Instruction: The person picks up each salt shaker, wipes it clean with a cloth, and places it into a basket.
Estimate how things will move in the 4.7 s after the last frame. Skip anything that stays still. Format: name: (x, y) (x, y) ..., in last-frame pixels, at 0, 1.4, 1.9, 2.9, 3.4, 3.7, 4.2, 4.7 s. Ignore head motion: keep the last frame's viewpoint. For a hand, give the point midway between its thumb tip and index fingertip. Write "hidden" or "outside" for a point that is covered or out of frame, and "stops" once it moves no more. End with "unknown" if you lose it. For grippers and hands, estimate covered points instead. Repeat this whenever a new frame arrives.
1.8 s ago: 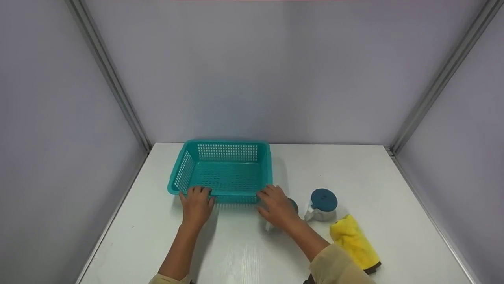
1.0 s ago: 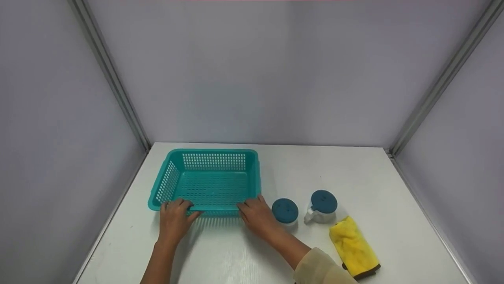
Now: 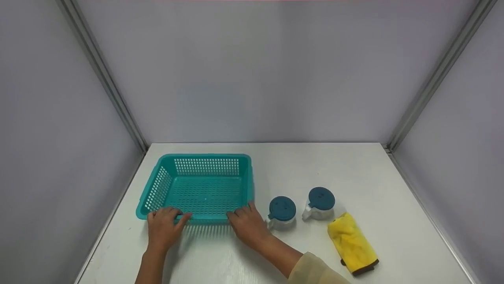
left hand: (186, 214) (197, 199) (233, 199) (274, 212) (272, 213) (275, 215) stops
right hand: (228, 216) (281, 204) (322, 200) (339, 218) stops

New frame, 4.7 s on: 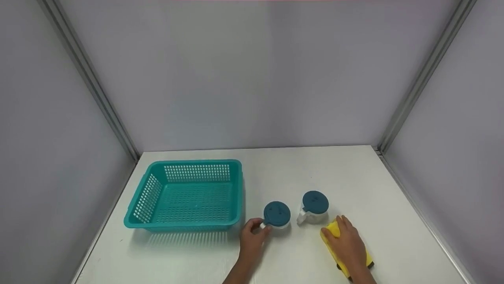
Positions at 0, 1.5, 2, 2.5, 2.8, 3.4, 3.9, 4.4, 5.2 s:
yellow cloth: (346, 248) (344, 246) (343, 249) (343, 250) (340, 253) (332, 254) (319, 252) (306, 243) (299, 235)
right hand: (330, 222) (331, 230) (328, 232) (324, 234) (320, 240) (315, 239) (306, 230) (300, 220) (292, 223)

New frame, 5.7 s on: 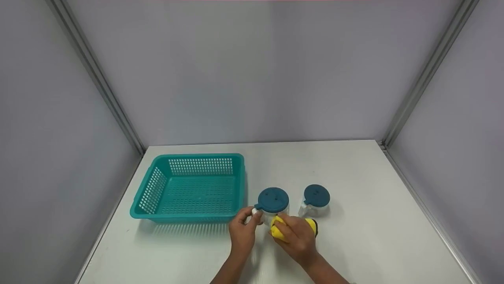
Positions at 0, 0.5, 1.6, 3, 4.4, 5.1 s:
right hand: (272, 227) (264, 233) (259, 233) (258, 228) (258, 225) (255, 229)

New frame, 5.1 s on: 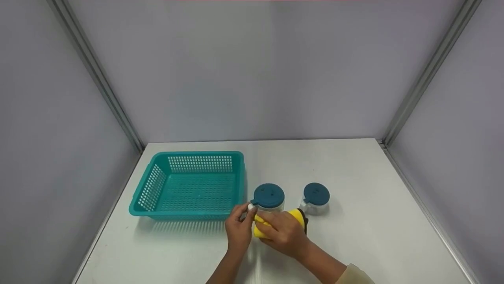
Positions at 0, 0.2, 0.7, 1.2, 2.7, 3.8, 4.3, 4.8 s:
yellow cloth: (282, 222) (283, 222) (289, 218) (297, 215) (295, 217) (305, 214) stops
right hand: (255, 227) (257, 224) (264, 219) (274, 212) (272, 214) (276, 210) stops

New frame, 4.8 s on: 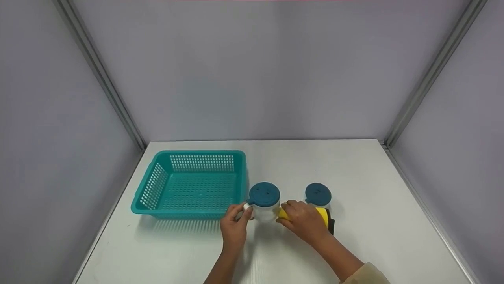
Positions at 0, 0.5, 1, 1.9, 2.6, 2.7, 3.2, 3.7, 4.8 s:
glass shaker with blue lid: (264, 201) (269, 205) (270, 207) (269, 207) (263, 211) (262, 212) (263, 214) (262, 215) (268, 216)
yellow cloth: (308, 216) (314, 210) (315, 206) (317, 215) (312, 219) (311, 219) (310, 211) (301, 211) (293, 217)
right hand: (278, 213) (283, 206) (285, 197) (282, 205) (277, 210) (276, 210) (275, 202) (277, 198) (272, 192)

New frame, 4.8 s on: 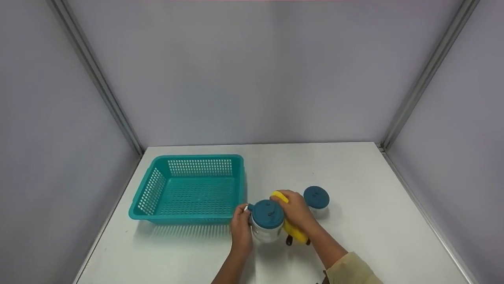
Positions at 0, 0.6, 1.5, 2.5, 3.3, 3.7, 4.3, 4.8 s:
glass shaker with blue lid: (267, 220) (270, 223) (263, 215) (260, 210) (269, 210) (271, 209) (265, 204) (267, 204)
yellow cloth: (291, 221) (291, 218) (288, 219) (300, 220) (307, 215) (306, 215) (297, 220) (289, 224)
right hand: (271, 195) (267, 195) (279, 194) (279, 213) (287, 206) (289, 208) (275, 221) (265, 229)

